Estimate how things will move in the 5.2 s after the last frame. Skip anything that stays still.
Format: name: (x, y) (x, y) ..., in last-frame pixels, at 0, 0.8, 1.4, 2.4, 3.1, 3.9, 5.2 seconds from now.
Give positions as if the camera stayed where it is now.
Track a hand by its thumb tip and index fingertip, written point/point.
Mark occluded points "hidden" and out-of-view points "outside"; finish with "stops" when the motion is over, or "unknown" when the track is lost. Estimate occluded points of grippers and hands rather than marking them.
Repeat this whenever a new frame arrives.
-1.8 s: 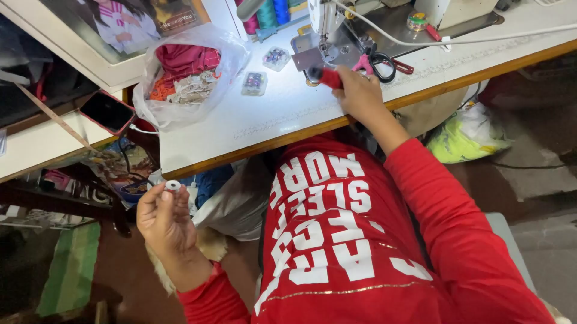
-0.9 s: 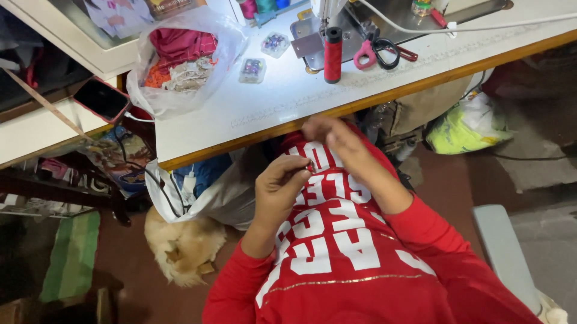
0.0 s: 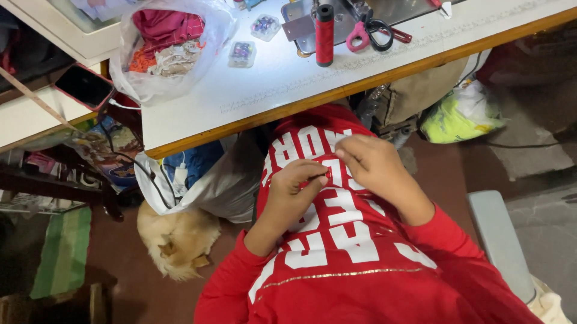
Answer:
small metal bobbin: (325, 173) (330, 186) (323, 188) (320, 182) (318, 180) (317, 181) (319, 188)
left hand: (326, 178)/(327, 170) (330, 190)/(332, 182) (326, 192)/(326, 185) (319, 184)/(321, 179) (316, 183)/(319, 177) (317, 183)/(318, 178) (318, 191)/(319, 184)
right hand: (337, 153)/(335, 154) (336, 186)/(338, 191) (329, 187)/(331, 192) (330, 197)/(333, 201) (332, 203)/(334, 208) (330, 202)/(335, 208) (332, 186)/(333, 190)

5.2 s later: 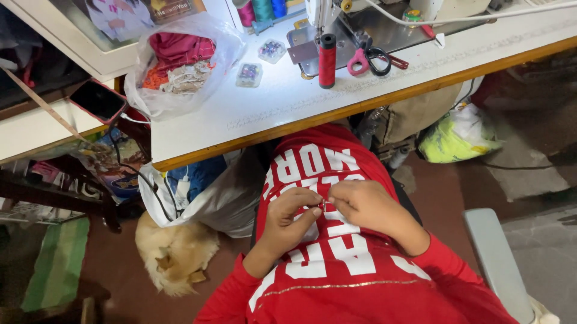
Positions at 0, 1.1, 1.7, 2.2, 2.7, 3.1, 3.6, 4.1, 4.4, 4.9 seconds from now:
small metal bobbin: (322, 204) (315, 196) (321, 208) (317, 196) (309, 190) (310, 192) (311, 193) (315, 193) (324, 205) (323, 203)
left hand: (321, 208)/(322, 201) (313, 200)/(313, 193) (320, 211)/(322, 203) (316, 200)/(318, 191) (309, 193)/(309, 186) (309, 195)/(309, 187) (310, 196)/(311, 188) (314, 195)/(315, 190) (323, 208)/(323, 202) (323, 207)/(324, 199)
right hand: (334, 203)/(335, 207) (332, 225)/(336, 228) (332, 194)/(337, 198) (330, 213)/(331, 216) (327, 221)/(330, 223) (326, 226)/(330, 229) (327, 220)/(331, 224) (328, 216)/(342, 224) (330, 194)/(339, 202) (331, 200)/(340, 208)

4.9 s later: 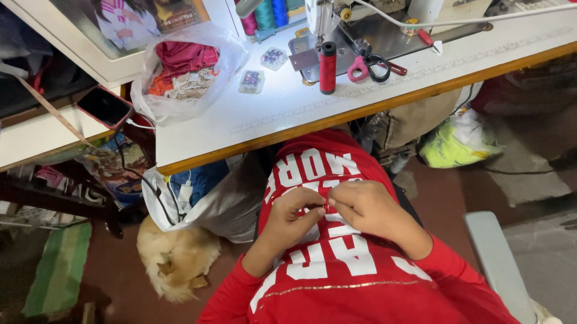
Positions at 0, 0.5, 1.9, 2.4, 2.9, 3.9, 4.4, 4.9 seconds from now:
small metal bobbin: (325, 206) (321, 206) (320, 201) (316, 199) (321, 196) (321, 194) (323, 198) (323, 200)
left hand: (325, 210)/(325, 202) (321, 209)/(322, 200) (321, 204)/(319, 198) (316, 201)/(315, 195) (318, 199)/(319, 191) (318, 197)/(316, 189) (321, 200)/(317, 188) (322, 201)/(319, 190)
right hand: (333, 203)/(341, 211) (331, 206)/(340, 214) (329, 210)/(335, 220) (329, 205)/(331, 213) (327, 202)/(330, 209) (323, 201)/(322, 187) (323, 203)/(320, 191) (323, 207)/(322, 195)

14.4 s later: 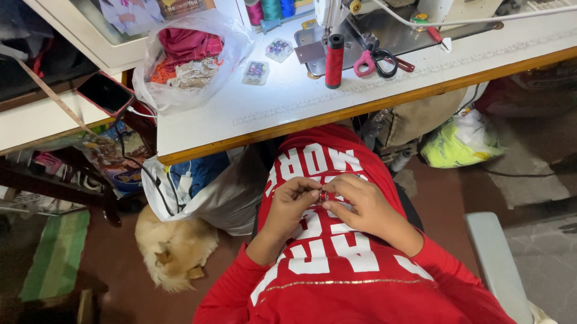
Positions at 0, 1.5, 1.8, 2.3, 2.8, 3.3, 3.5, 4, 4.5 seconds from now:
small metal bobbin: (324, 195) (322, 196) (320, 193) (279, 175) (238, 176) (225, 177) (259, 177) (233, 161) (225, 158)
left hand: (317, 192)/(319, 185) (321, 197)/(316, 185) (322, 197)/(316, 185) (271, 176)/(267, 167) (229, 178)/(228, 168) (215, 181)/(215, 169) (250, 178)/(250, 168) (224, 166)/(224, 157) (217, 164)/(215, 154)
right hand: (323, 204)/(324, 192) (321, 201)/(319, 190) (319, 201)/(319, 190) (337, 189)/(336, 189) (376, 156)/(378, 155) (402, 148)/(403, 144) (378, 136)/(370, 128) (334, 183)/(326, 190) (374, 154)/(370, 155)

